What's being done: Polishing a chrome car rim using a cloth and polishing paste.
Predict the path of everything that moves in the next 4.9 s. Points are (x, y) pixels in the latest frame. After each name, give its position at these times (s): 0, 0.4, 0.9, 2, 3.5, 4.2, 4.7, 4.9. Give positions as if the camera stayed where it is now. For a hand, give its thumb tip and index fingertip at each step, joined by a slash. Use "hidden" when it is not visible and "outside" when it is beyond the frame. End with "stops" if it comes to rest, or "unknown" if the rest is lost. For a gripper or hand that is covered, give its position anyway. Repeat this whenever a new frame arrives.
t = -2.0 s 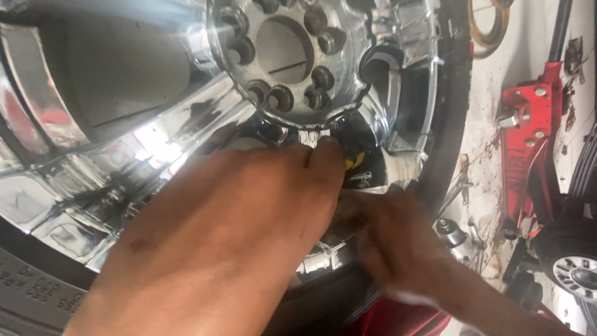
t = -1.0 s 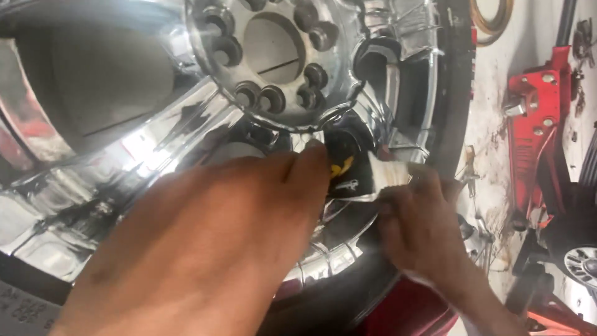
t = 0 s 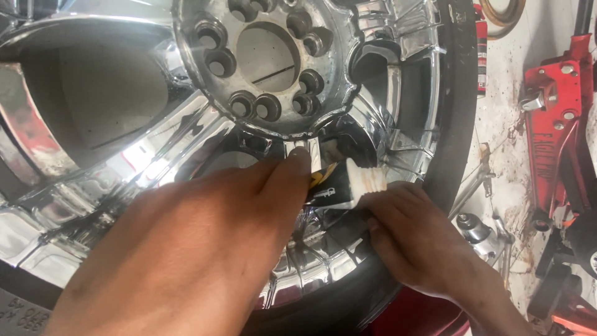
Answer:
polishing paste tube: (334, 185) (326, 189) (316, 191) (313, 194) (339, 192) (348, 225) (339, 237) (330, 236)
stained polishing cloth: (359, 219) (346, 229) (363, 215) (346, 224) (421, 215) (392, 264) (392, 259) (395, 257)
left hand: (264, 233)/(282, 164) (268, 206)/(276, 168) (260, 203)/(267, 169) (247, 213)/(272, 171) (283, 213)/(293, 182) (296, 264)/(321, 194) (296, 265)/(315, 196) (289, 265)/(305, 202)
right hand: (373, 229)/(363, 207) (359, 219)/(362, 215) (340, 240)/(341, 226) (351, 225)/(357, 220) (346, 261)/(369, 254) (359, 278)/(406, 219) (343, 281)/(383, 217) (339, 283)/(378, 221)

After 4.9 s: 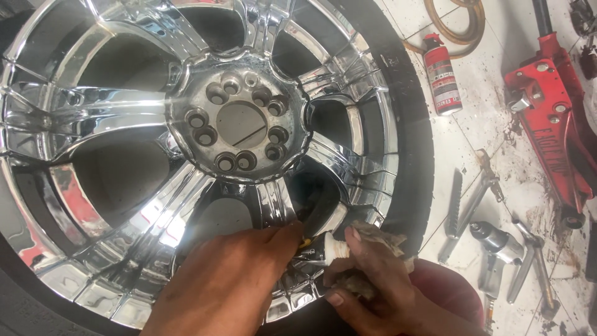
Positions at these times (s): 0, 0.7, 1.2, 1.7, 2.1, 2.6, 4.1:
polishing paste tube: (313, 249) (306, 239) (299, 228) (302, 223) (308, 221) (314, 222) (292, 225)
stained polishing cloth: (373, 259) (374, 249) (400, 204) (390, 206) (404, 211) (415, 205) (342, 217)
left hand: (281, 276)/(291, 224) (265, 271)/(290, 221) (246, 259)/(265, 208) (259, 253)/(264, 219) (262, 264)/(266, 232) (265, 252)/(267, 230) (251, 253)/(260, 218)
right hand: (334, 289)/(350, 231) (336, 308)/(347, 270) (365, 303)/(358, 217) (341, 326)/(327, 252) (335, 306)/(332, 248) (371, 256)/(368, 239) (347, 255)/(330, 237)

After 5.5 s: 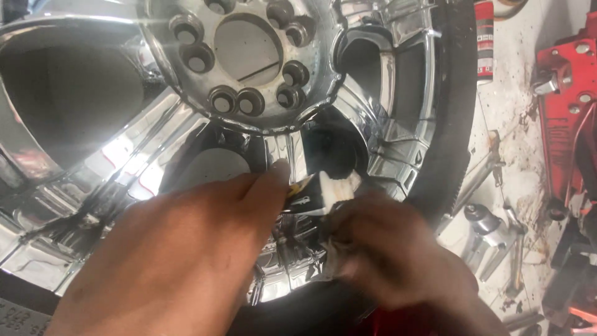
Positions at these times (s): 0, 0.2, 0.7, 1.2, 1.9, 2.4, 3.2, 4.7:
polishing paste tube: (306, 195) (304, 194) (311, 191) (304, 196) (300, 199) (295, 200) (297, 199) (263, 233)
stained polishing cloth: (338, 245) (355, 225) (333, 229) (336, 230) (359, 223) (339, 228) (343, 235) (449, 203)
left hand: (228, 228)/(260, 175) (225, 228)/(262, 170) (239, 234)/(267, 171) (236, 237)/(263, 175) (217, 234)/(256, 178) (216, 235)/(254, 173) (217, 242)/(258, 169) (235, 223)/(259, 178)
right hand: (334, 272)/(338, 236) (368, 217)/(360, 209) (335, 240)/(326, 214) (331, 237)/(338, 218) (401, 204)/(397, 184) (339, 246)/(335, 223) (350, 239)/(343, 214) (450, 202)/(474, 174)

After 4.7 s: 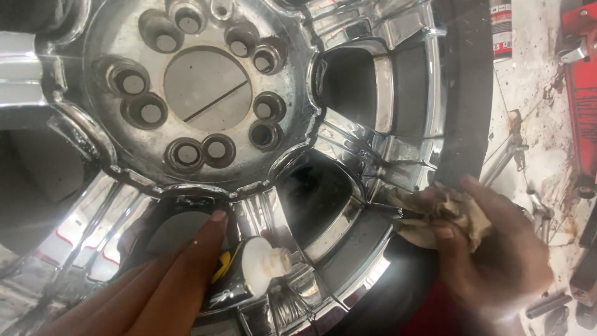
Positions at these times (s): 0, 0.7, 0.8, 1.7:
polishing paste tube: (233, 273) (269, 234) (239, 224) (203, 289)
stained polishing cloth: (444, 217) (324, 278) (334, 270) (326, 222)
left hand: (201, 265)/(223, 211) (281, 251)/(276, 217) (262, 240)/(242, 217) (186, 310)/(85, 243)
right hand: (447, 214)/(470, 180) (303, 305)/(327, 291) (323, 294)/(333, 280) (320, 248)/(320, 225)

